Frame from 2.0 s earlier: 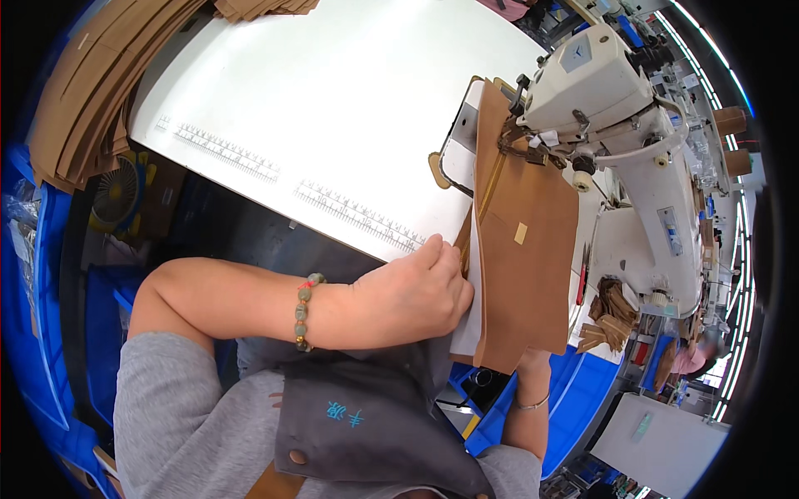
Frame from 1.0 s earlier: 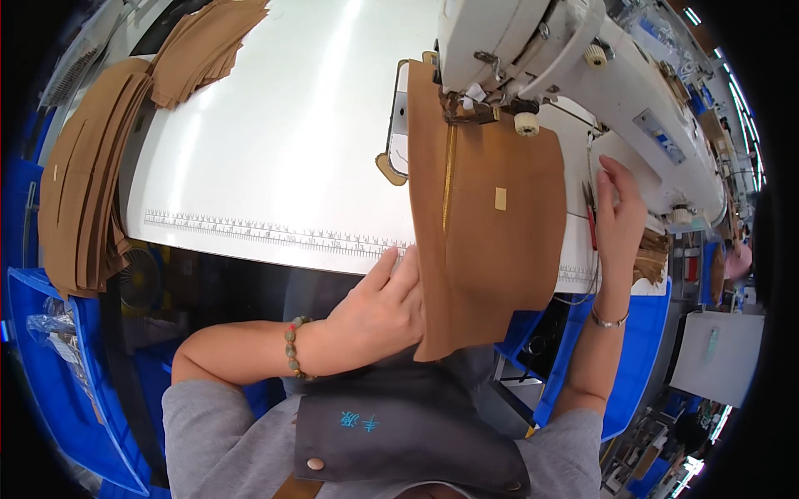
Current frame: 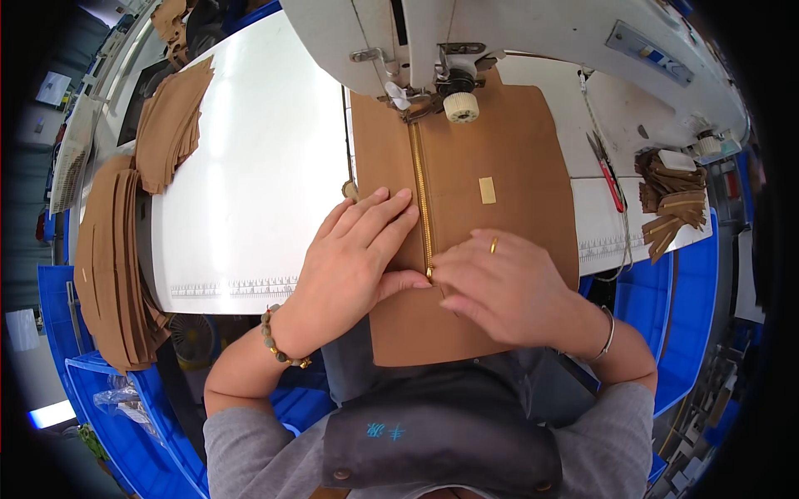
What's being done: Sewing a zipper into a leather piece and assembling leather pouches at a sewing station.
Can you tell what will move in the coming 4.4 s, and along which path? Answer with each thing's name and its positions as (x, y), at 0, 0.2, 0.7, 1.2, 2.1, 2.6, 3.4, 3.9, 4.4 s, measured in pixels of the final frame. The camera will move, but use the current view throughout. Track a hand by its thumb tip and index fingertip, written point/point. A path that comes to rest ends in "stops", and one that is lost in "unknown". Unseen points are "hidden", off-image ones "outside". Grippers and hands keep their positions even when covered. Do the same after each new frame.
large brown leather panel with gold zipper: (462, 218) (461, 218) (462, 216) (456, 186) (453, 156) (453, 153) (445, 126) (437, 126) (434, 124)
left hand: (415, 282)/(411, 206) (418, 290)/(410, 202) (423, 292)/(419, 205) (420, 252)/(413, 171) (414, 231)/(404, 172) (418, 250)/(414, 189) (417, 192)/(407, 139) (420, 205)/(409, 146) (417, 191)/(406, 136)
right hand: (445, 311)/(438, 261) (439, 273)/(438, 204) (451, 284)/(438, 203) (445, 244)/(433, 168) (445, 228)/(437, 179) (446, 232)/(438, 185) (437, 172)/(429, 136) (460, 159)/(448, 131) (434, 183)/(426, 135)

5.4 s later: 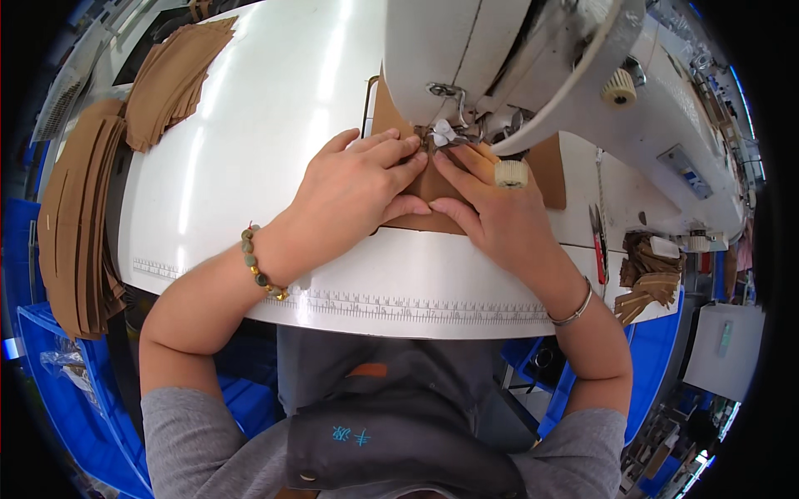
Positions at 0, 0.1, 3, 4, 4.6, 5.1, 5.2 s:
large brown leather panel with gold zipper: (449, 156) (449, 153) (483, 226) (483, 222) (484, 214) stops
left hand: (419, 208)/(421, 155) (419, 207)/(421, 155) (419, 236)/(421, 172) (425, 236)/(424, 170) (426, 225)/(425, 161) stops
right hand: (439, 205)/(442, 158) (438, 204)/(442, 158) (734, 232)/(735, 225) (723, 272)/(722, 259) (538, 208)/(558, 214) (517, 162)/(532, 173) (521, 148)/(525, 154)

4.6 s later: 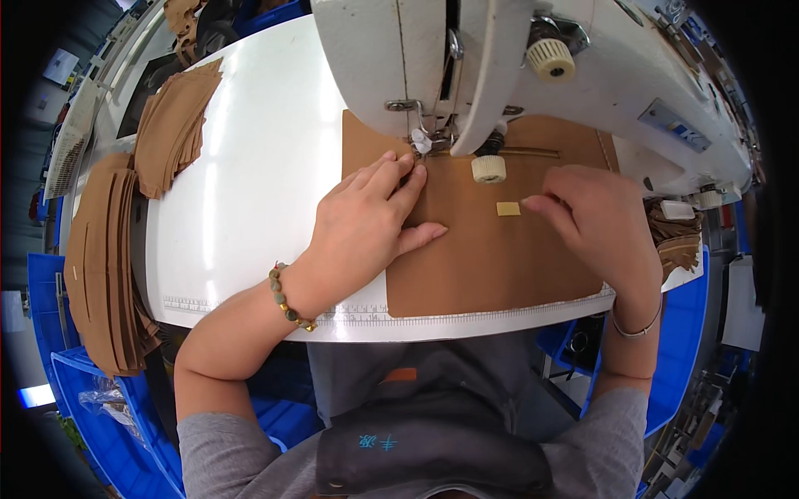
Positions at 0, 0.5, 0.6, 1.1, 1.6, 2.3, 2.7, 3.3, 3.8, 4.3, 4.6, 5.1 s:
large brown leather panel with gold zipper: (487, 210) (485, 208) (486, 206) (488, 208) (482, 204) (494, 196) (498, 197) (488, 198) (463, 280) (457, 281) (450, 297) (454, 293)
red-handled thread snips: hidden hidden hidden hidden hidden (633, 269) (633, 269) (633, 269) (611, 207) (424, 214) (465, 181) (581, 198)
left hand: (433, 230)/(420, 167) (434, 226)/(423, 162) (434, 225)/(421, 162) (434, 226)/(421, 162) (430, 221)/(421, 160) (416, 211)/(422, 165) (409, 214)/(419, 167) (400, 235)/(411, 180) (390, 343)/(381, 286) (402, 343)/(391, 285) (401, 364)/(393, 309) (399, 354)/(392, 311)
right hand: (538, 194)/(560, 197) (508, 153)/(527, 160) (508, 138)/(516, 143) (514, 114)/(509, 109) (474, 213)/(495, 197) (272, 261)/(408, 100) (290, 239)/(361, 131) (356, 310)/(348, 249) (614, 217)/(616, 208) (437, 227)/(434, 204) (480, 192)/(490, 180) (569, 205)/(581, 191)

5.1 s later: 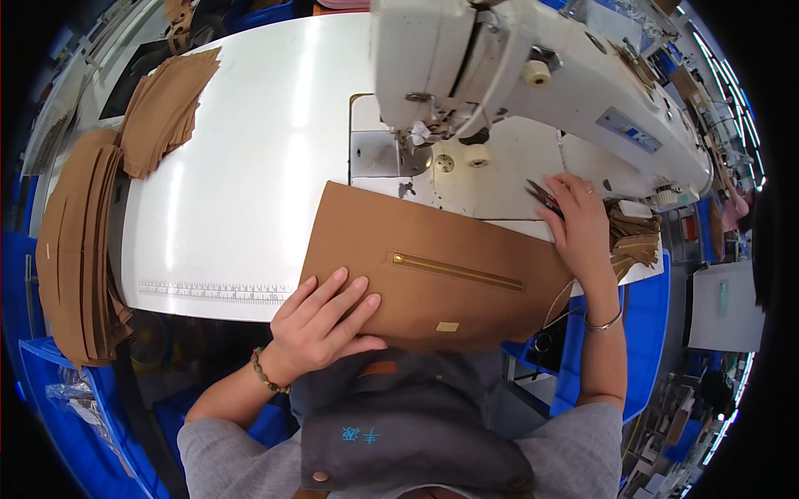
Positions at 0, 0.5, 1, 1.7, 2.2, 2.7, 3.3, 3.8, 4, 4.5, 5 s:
large brown leather panel with gold zipper: (431, 281) (503, 321) (677, 374) (649, 338) stops
red-handled thread snips: (546, 198) (572, 215) stops
brown zipper strip: hidden hidden hidden hidden hidden hidden (638, 229) (674, 278) (616, 319) (593, 337) (588, 325)
left hand: (379, 340)/(374, 296) (360, 342)/(326, 270) (367, 83)/(334, 108) (435, 132)/(375, 158) (350, 156)/(310, 186) (358, 159)/(321, 186) (357, 160)/(322, 184) (352, 155)/(319, 186) (349, 152)/(314, 185) (340, 140)/(299, 175) (335, 135)/(297, 173)
right hand: (536, 203)/(546, 191) (522, 312)/(540, 300) (694, 374)/(698, 377) (659, 281)/(662, 278) (642, 244)/(644, 240) (642, 241)/(642, 238) (651, 238)/(650, 231) (674, 306)/(683, 295) (625, 331)/(631, 322) (595, 345)/(598, 340) (579, 325)/(574, 317)

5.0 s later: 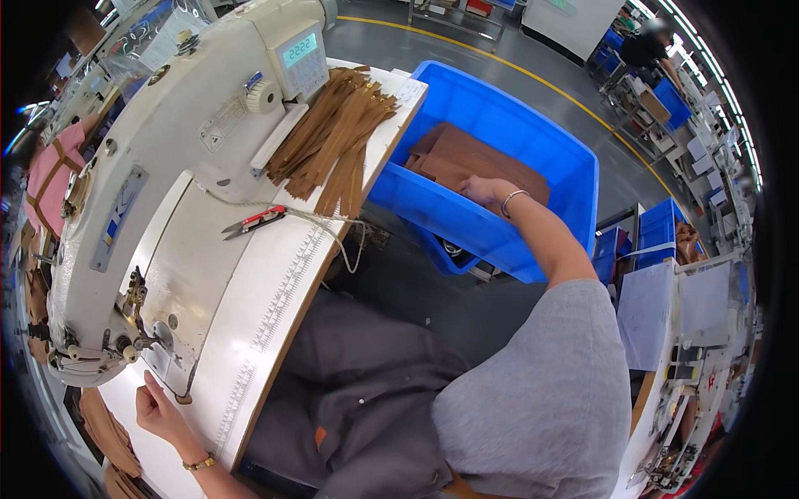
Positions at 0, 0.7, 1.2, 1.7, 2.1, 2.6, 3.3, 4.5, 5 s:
brown zipper strip: (464, 186) (477, 100) (366, 336) (290, 392) (269, 373) (263, 364) (254, 376) (246, 360) (246, 360)
small brown leather piece: hidden hidden hidden hidden hidden (111, 429) (180, 410) (233, 416) (215, 386)
left hand: (142, 372)/(159, 403) (159, 373)/(164, 399) (147, 359)/(153, 393) (128, 351)/(134, 389) (136, 400)/(146, 421) (122, 440)/(122, 437) (175, 439)/(174, 422) (222, 439)/(230, 414) (214, 424)/(226, 416)
right hand: (456, 197)/(448, 196) (486, 112)/(480, 110) (320, 355)/(300, 280) (255, 404)/(234, 367) (243, 387)/(229, 370) (247, 370)/(230, 372) (242, 385)/(228, 380) (234, 359)/(209, 365) (228, 332)/(202, 345)

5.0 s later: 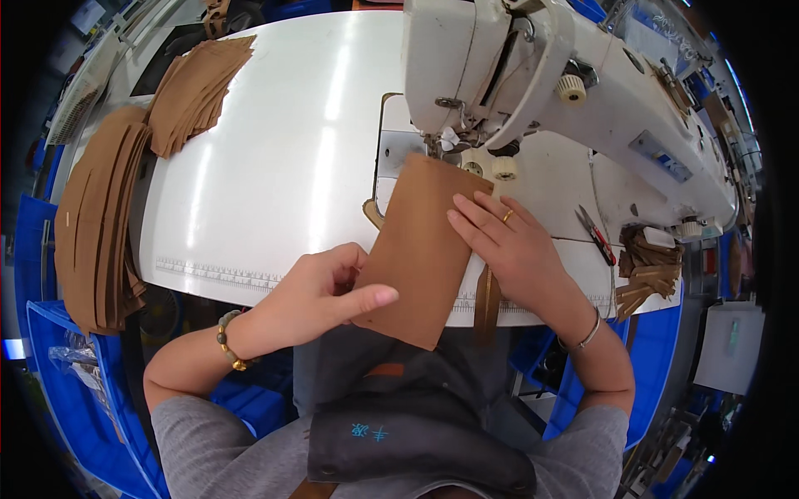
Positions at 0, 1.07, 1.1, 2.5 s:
small brown leather piece: (421, 253) (433, 264) (434, 264) (435, 272)
left hand: (380, 278)/(379, 277) (412, 230)/(427, 192) (414, 231)/(429, 193) (423, 146)/(412, 144)
right hand: (488, 244)/(459, 216) (468, 215)/(449, 196) (468, 214)/(450, 194) (463, 218)/(439, 194)

